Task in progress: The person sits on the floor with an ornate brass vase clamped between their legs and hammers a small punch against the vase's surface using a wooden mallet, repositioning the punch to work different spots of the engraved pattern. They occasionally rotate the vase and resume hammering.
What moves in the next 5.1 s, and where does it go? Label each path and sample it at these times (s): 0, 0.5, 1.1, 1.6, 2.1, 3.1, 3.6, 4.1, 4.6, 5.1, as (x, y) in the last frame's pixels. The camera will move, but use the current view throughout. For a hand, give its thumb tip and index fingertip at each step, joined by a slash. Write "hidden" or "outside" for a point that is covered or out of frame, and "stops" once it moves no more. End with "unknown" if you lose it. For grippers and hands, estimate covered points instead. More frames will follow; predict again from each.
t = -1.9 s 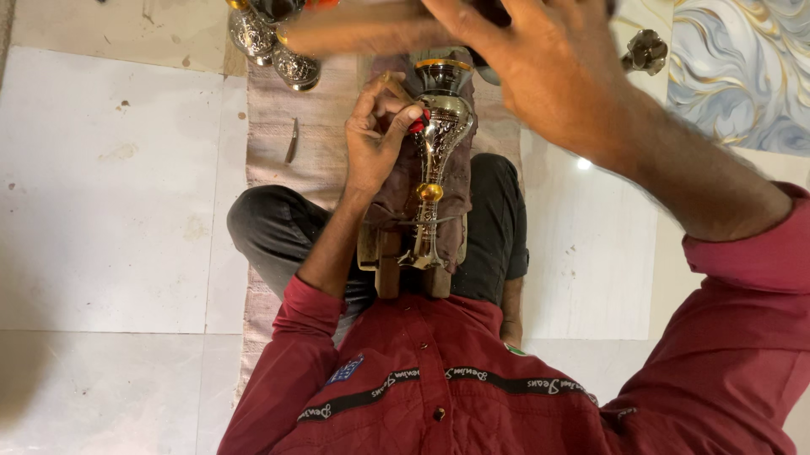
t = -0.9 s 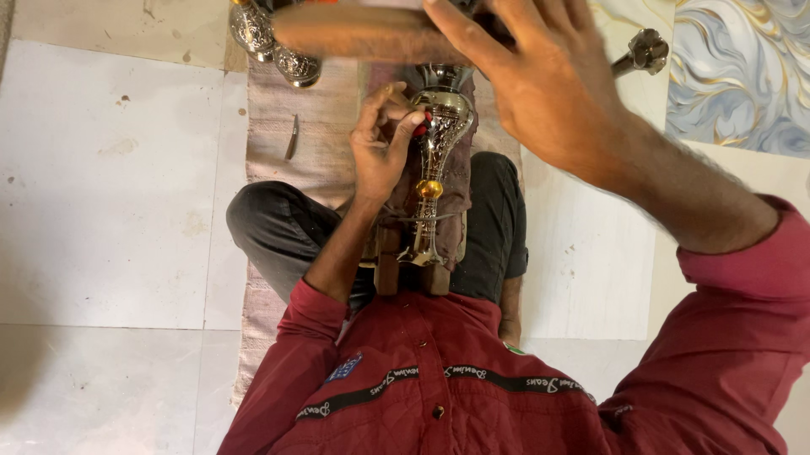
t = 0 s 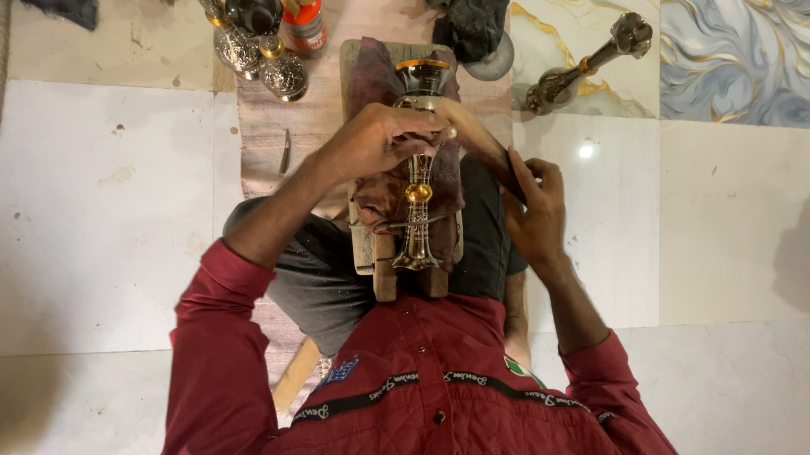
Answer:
wooden mallet: (491, 157) (521, 147) (502, 158) (506, 156) (506, 156) (556, 155) (533, 162) (528, 162) (557, 173) (553, 175)
small punch with red grip: (433, 134) (436, 142) (428, 145) (433, 143) (429, 128) (446, 137) stops
left hand: (433, 150)/(451, 124) (432, 155)/(452, 130) (434, 160)/(450, 138) (432, 158)/(452, 132) (427, 143)/(441, 110) (441, 158)/(464, 126) (443, 155)/(462, 123) (441, 157)/(462, 125) (439, 157)/(466, 127) (438, 157)/(462, 133)
right hand: (508, 190)/(514, 147) (533, 181)/(541, 144) (532, 186)/(540, 158) (534, 193)/(531, 157) (519, 200)/(526, 153) (544, 186)/(560, 146) (544, 187)/(563, 152) (542, 190)/(554, 158) (541, 194)/(558, 159) (545, 199)/(570, 165)

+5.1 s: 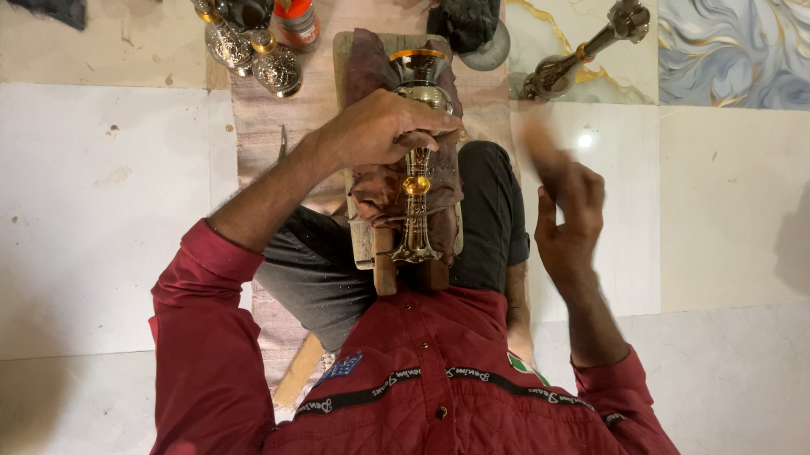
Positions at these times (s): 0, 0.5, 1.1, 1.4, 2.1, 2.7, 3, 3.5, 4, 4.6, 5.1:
wooden mallet: (552, 164) (521, 152) (521, 136) (550, 138) (555, 141) (550, 151) (543, 155) (517, 154) (503, 146) (535, 127) (548, 125)
small punch with red grip: (445, 134) (435, 121) (445, 119) (447, 120) (448, 122) (449, 123) (448, 125) (442, 127) (436, 115) (440, 116) (443, 115)
left hand: (436, 149)/(459, 124) (434, 138)/(452, 107) (439, 139)/(459, 105) (440, 141)/(459, 107) (442, 141)/(462, 105) (440, 142)/(459, 111) (440, 141)/(457, 113) (438, 144)/(456, 116) (433, 134)/(447, 98) (432, 133)/(445, 100) (434, 130)/(447, 92)
right hand: (545, 189)/(569, 154) (528, 195)/(537, 151) (534, 169)/(540, 126) (547, 167)/(561, 126) (538, 170)/(559, 137) (541, 177)/(558, 142) (535, 179)/(558, 148) (538, 182)/(549, 150) (525, 180)/(519, 136) (554, 152)/(555, 114) (548, 153)/(556, 111)

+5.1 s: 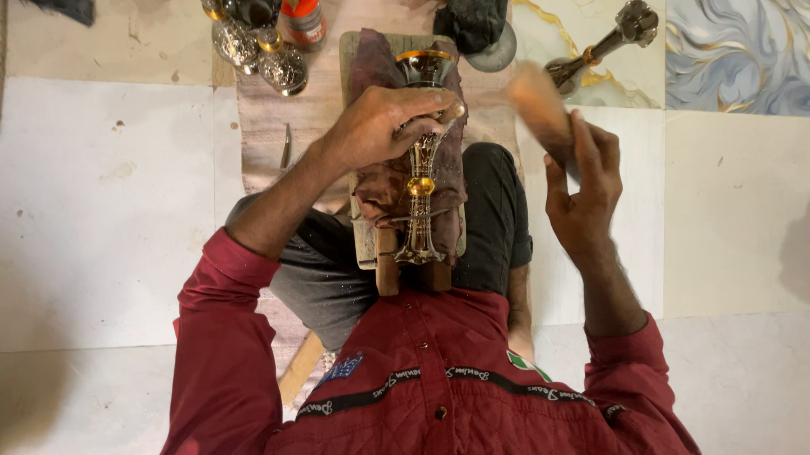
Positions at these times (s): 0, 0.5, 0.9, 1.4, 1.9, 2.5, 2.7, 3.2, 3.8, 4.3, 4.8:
wooden mallet: (553, 129) (528, 132) (533, 136) (530, 138) (505, 140) (568, 100) (549, 110) (555, 105) (546, 109) (573, 102) (584, 106)
small punch with red grip: (448, 116) (438, 117) (439, 118) (440, 120) (429, 90) (440, 104) (438, 103) (444, 101) stops
left hand: (438, 131)/(452, 94) (439, 131)/(451, 99) (439, 131)/(452, 100) (437, 134)/(455, 104) (429, 110)/(442, 72) (434, 120)/(447, 84) stops
right hand: (552, 156)/(561, 115) (559, 161)/(555, 124) (551, 164)/(568, 125) (553, 166)/(553, 133) (532, 174)/(527, 132) (565, 140)/(576, 94) (574, 136)/(560, 101) (569, 134)/(565, 90) (567, 131)/(565, 92) (563, 141)/(570, 94) (560, 140)/(585, 99)

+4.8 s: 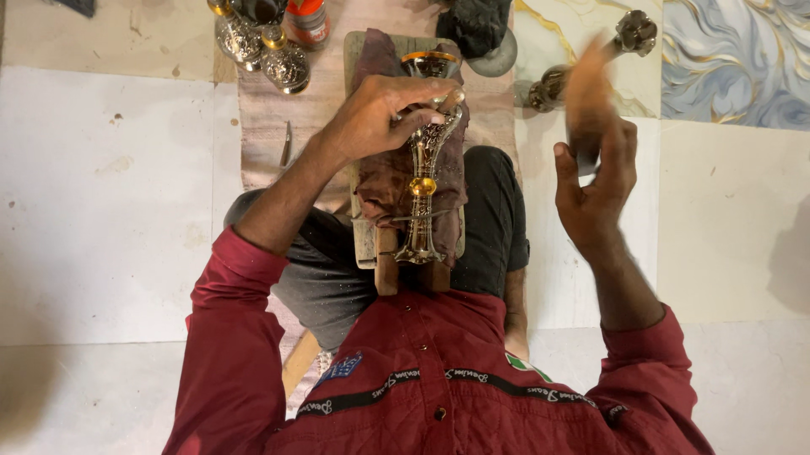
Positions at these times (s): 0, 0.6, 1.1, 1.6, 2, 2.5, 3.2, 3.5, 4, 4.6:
wooden mallet: (585, 111) (526, 114) (555, 73) (551, 63) (546, 65) (538, 61) (561, 53) (521, 89) (497, 159) (453, 200)
small punch with red grip: (449, 104) (428, 86) (429, 87) (430, 84) (430, 84) (432, 83) (433, 83) (401, 98) (375, 160) (403, 190)
left hand: (435, 121)/(452, 83) (424, 105)/(435, 61) (426, 103)/(434, 60) (430, 103)/(436, 60) (431, 101)/(437, 53) (430, 102)/(437, 57) (430, 103)/(440, 57) (422, 92)/(424, 47) (380, 144)/(369, 123) (406, 191)/(386, 163)
right hand: (560, 145)/(586, 104) (550, 142)/(535, 101) (583, 90)/(561, 46) (571, 85)/(550, 48) (570, 90)/(551, 48) (566, 85)/(551, 39) (569, 93)/(569, 39) (557, 115)/(538, 74) (470, 193)/(477, 181) (414, 255)/(426, 218)

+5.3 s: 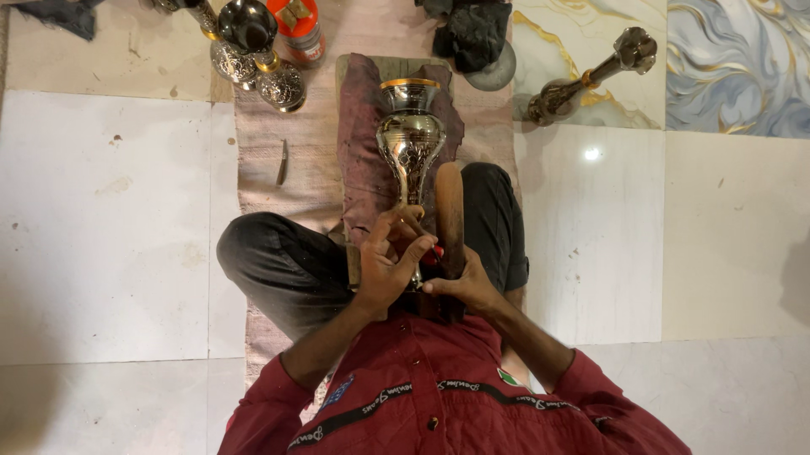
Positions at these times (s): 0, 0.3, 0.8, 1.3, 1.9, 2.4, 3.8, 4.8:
wooden mallet: (449, 227) (477, 198) (518, 122) (543, 78) (524, 67) (536, 77) (548, 88) (540, 79)
small punch with red grip: (421, 236) (383, 168) (406, 118) (401, 122) (410, 111) (413, 109) (414, 102) (403, 104)
left hand: (427, 239)/(416, 209) (394, 168)/(379, 151) (418, 131)/(405, 94) (420, 129)/(408, 96) (421, 127)/(410, 89) (420, 123)/(411, 92) (422, 120)/(413, 78) (413, 114)/(404, 76)
right hand: (425, 286)/(425, 244) (462, 233)/(472, 213) (549, 142)/(526, 109) (571, 86)/(526, 55) (568, 95)/(531, 61) (570, 98)/(524, 67) (566, 106)/(534, 73) (577, 94)/(540, 65)

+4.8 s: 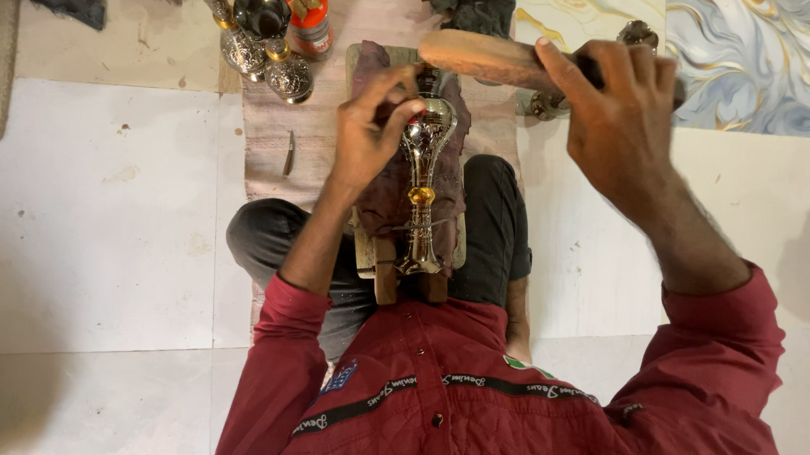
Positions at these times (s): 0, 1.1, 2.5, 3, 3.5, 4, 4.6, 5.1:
wooden mallet: (547, 68) (484, 35) (520, 34) (520, 33) (476, 38) (524, 51) (536, 45) (511, 41)
small punch with red grip: (411, 94) (402, 109) (399, 106) (399, 105) (399, 101) (391, 98) (402, 94) (403, 94)
left hand: (420, 104)/(413, 65) (412, 114)/(390, 86) (413, 110)/(388, 80) (414, 109)/(387, 81) (415, 108)/(390, 77) (407, 101)/(387, 66) (416, 107)/(400, 67) (416, 105)/(404, 68)
right hand: (582, 83)/(546, 54) (534, 65)/(481, 22) (565, 59)/(514, 24) (557, 43)/(496, 32) (555, 64)/(490, 36) (562, 76)/(515, 45) (569, 72)/(535, 39) (556, 62)/(503, 19)

